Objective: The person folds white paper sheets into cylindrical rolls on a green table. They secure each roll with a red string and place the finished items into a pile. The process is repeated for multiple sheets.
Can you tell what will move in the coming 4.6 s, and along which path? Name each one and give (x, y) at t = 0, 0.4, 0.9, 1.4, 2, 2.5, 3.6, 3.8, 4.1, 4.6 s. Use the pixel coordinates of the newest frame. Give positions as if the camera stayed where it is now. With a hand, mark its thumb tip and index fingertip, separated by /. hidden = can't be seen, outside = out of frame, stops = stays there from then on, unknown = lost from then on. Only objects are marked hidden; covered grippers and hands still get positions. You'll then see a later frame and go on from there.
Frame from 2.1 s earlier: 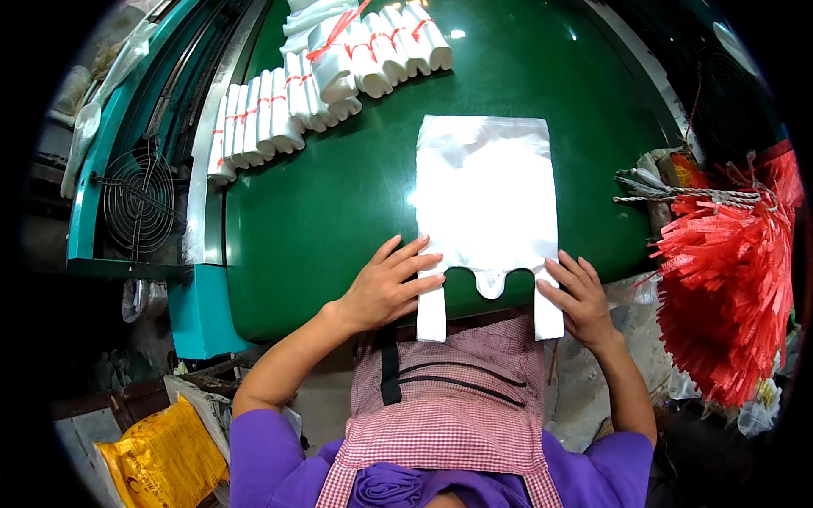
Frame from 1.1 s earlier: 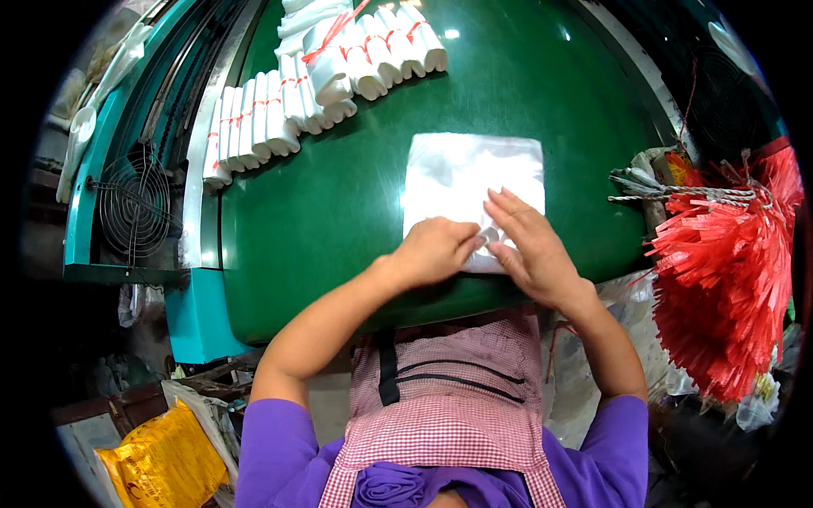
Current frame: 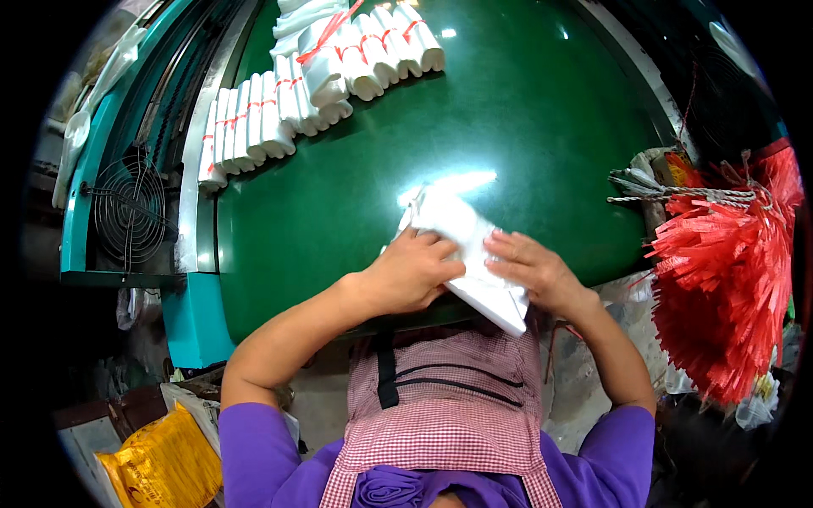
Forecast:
white plastic bag stack: (467, 258) (471, 265) (469, 264) (457, 299) (423, 260) (430, 270) (424, 280) (424, 260) (486, 137) (462, 145)
red tie string: hidden hidden hidden (640, 254) (455, 300) (425, 208) (427, 244) (408, 213) (493, 150) (462, 150)
left hand: (446, 282)/(454, 271) (447, 288)/(459, 273) (445, 249)/(442, 231) (457, 305)/(458, 282) (417, 266)/(427, 243) (437, 245)/(440, 243) (399, 213)/(396, 211) (408, 222)/(410, 217) (310, 139)/(313, 131) (352, 88)/(322, 64)
right hand: (514, 276)/(491, 259) (517, 302)/(506, 268) (491, 245)/(496, 234) (640, 251)/(631, 249) (485, 342)/(483, 332) (456, 276)/(447, 263) (460, 298)/(439, 267) (453, 261)/(416, 235) (492, 156)/(486, 121) (468, 154)/(467, 134)

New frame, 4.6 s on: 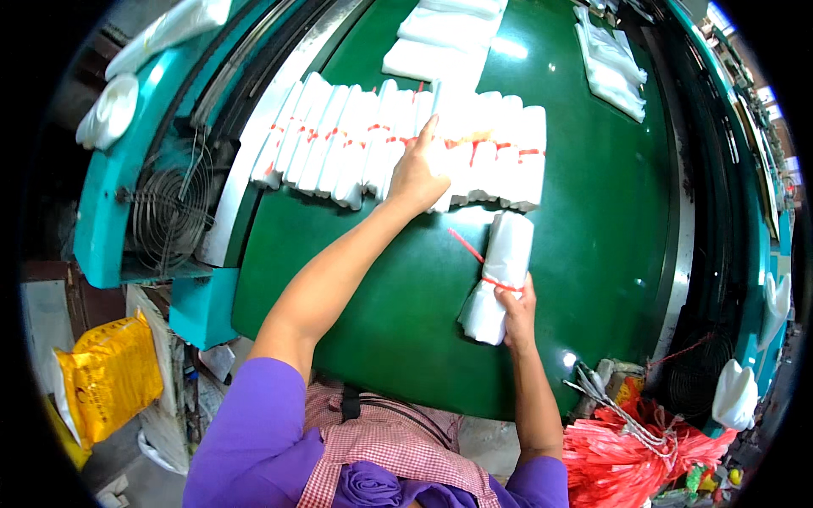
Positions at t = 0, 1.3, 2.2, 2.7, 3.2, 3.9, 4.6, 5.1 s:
white plastic bag stack: (498, 277) (523, 183) hidden hidden hidden hidden hidden hidden
bunch of tied white rolls: (476, 152) (486, 166) (470, 166) (452, 300) (424, 299) (92, 411) (107, 397) (104, 384)
left hand: (445, 176)/(431, 122) (444, 172)/(447, 157) (444, 161)/(407, 109) (411, 316)/(371, 251) (415, 310)/(353, 260) (114, 437)/(87, 426) (105, 403)/(100, 395) (98, 384)/(108, 393)
right hand: (498, 293)/(508, 266) (497, 189)/(543, 154) (501, 188)/(546, 155) (506, 323)/(548, 279) (463, 305)/(498, 259) (115, 381)/(74, 314) (98, 378)/(94, 354) (94, 362)/(89, 340)

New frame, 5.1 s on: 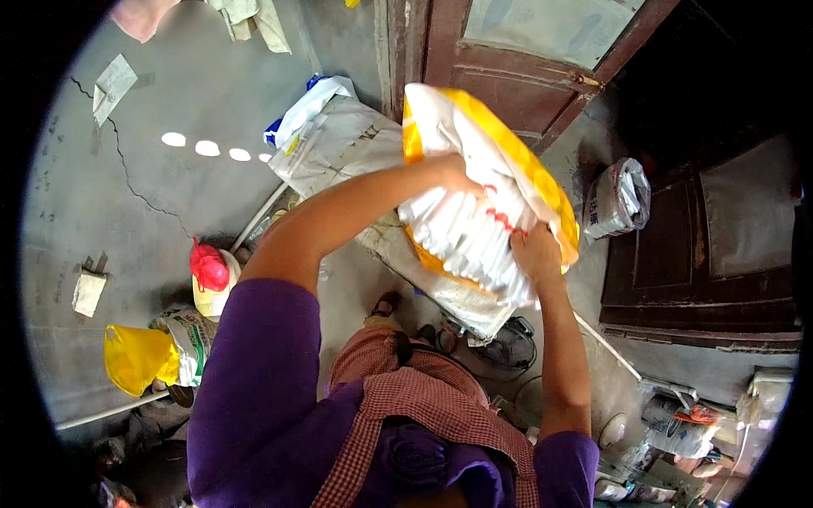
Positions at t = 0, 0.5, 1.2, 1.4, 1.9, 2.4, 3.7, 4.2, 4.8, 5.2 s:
bunch of tied white rolls: (476, 229) (465, 231) (463, 254) (467, 250) (517, 277) (490, 251) (484, 209) (475, 189) hidden hidden
yellow woven sack: (489, 184) (489, 184) (489, 184) (484, 207) (502, 225) (496, 223) (458, 193) (499, 192) (491, 191) (490, 193)
left hand: (479, 199)/(450, 174) (462, 207)/(435, 154) (458, 231)/(447, 198) (427, 236)/(419, 210) (429, 267)/(409, 217) (428, 255)/(405, 210) (472, 286)/(521, 301) (490, 257)/(514, 266) (519, 222)/(533, 227) (554, 149)/(561, 153)
right hand: (514, 237)/(539, 226) (517, 227)/(540, 209) (433, 184)/(429, 182) (450, 183)/(454, 186) (479, 207)/(473, 191) (443, 294)/(429, 253) (507, 292)/(513, 282) (542, 263)/(564, 238) (488, 347)/(503, 346) (415, 415)/(428, 421)

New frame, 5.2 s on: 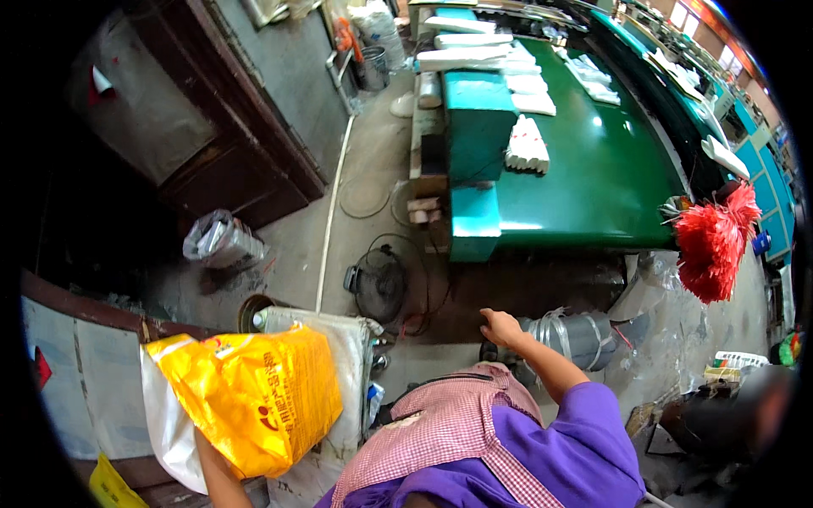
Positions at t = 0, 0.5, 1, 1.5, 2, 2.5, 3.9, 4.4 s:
yellow woven sack: (248, 400) (241, 393) (274, 392) stops
pile of flat white bags: (526, 79) (526, 79) (526, 79) (526, 79) (526, 79) (514, 93) (579, 108) (578, 124)
left hand: (182, 381)/(183, 371) (399, 343)/(402, 324) (509, 244)/(518, 232) (557, 193)/(558, 179) (531, 194)/(528, 176) (542, 200)/(534, 186) (573, 175)/(569, 162) (570, 174)/(569, 157)
right hand: (483, 329)/(483, 311) (556, 295)/(558, 288) (566, 336)/(570, 333) (604, 223)/(605, 215) (582, 130)/(581, 107) (510, 80)/(504, 65) (593, 122)/(590, 128) (588, 180)/(587, 169)

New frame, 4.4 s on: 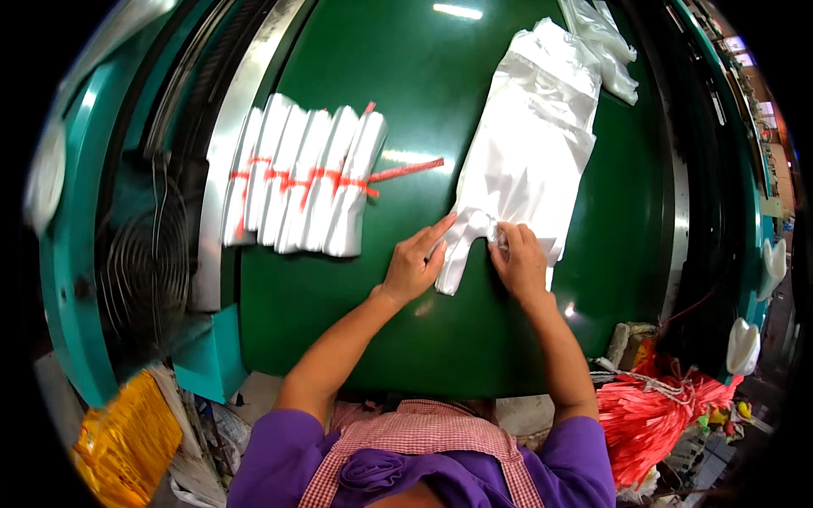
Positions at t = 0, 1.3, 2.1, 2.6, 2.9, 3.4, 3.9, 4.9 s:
white plastic bag stack: (508, 216) (459, 331) (459, 318) (442, 368) (437, 378) (432, 383) (433, 391) (454, 377)
left hand: (444, 246)/(452, 214) (420, 385)/(437, 377) (432, 338)/(445, 324) (399, 385)/(412, 377) (418, 381)/(425, 376) (392, 385)/(401, 372) (410, 395)/(418, 377) (405, 368)/(420, 358)
right hand: (494, 247)/(502, 227) (444, 365)/(445, 348) (461, 396)/(464, 360) (464, 366)/(456, 346) (462, 374)/(444, 364) (449, 400)/(455, 381) (574, 384)/(573, 371) (426, 390)/(419, 386)

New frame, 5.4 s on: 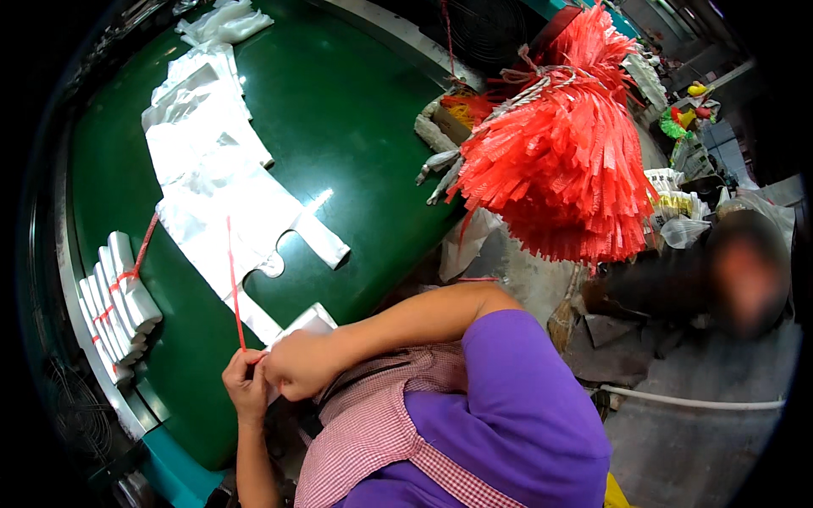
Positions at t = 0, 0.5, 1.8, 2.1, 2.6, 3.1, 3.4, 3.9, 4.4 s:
white plastic bag stack: (300, 337) (277, 383) (141, 265) stops
red tie string: (239, 317) (252, 375) (146, 242) stops
white plastic bag stack: (235, 229) (235, 229) (256, 287) (255, 292) (249, 296) (239, 287) (242, 289) (266, 315) (274, 331)
left hand: (262, 358)/(262, 357) (212, 353)/(209, 359) (282, 394)/(285, 367) (276, 378)/(274, 369) (298, 367)/(299, 351) (275, 339)/(265, 313) (260, 342)/(260, 323) (265, 335)/(265, 322) (272, 369)/(262, 350)
right hand: (282, 382)/(285, 380) (308, 402)/(298, 391) (371, 334)/(327, 307) (373, 328)/(349, 330) (305, 329)/(277, 315) (299, 331)/(268, 303) (309, 314)/(297, 297) (314, 301)/(288, 306) (324, 339)/(304, 315)

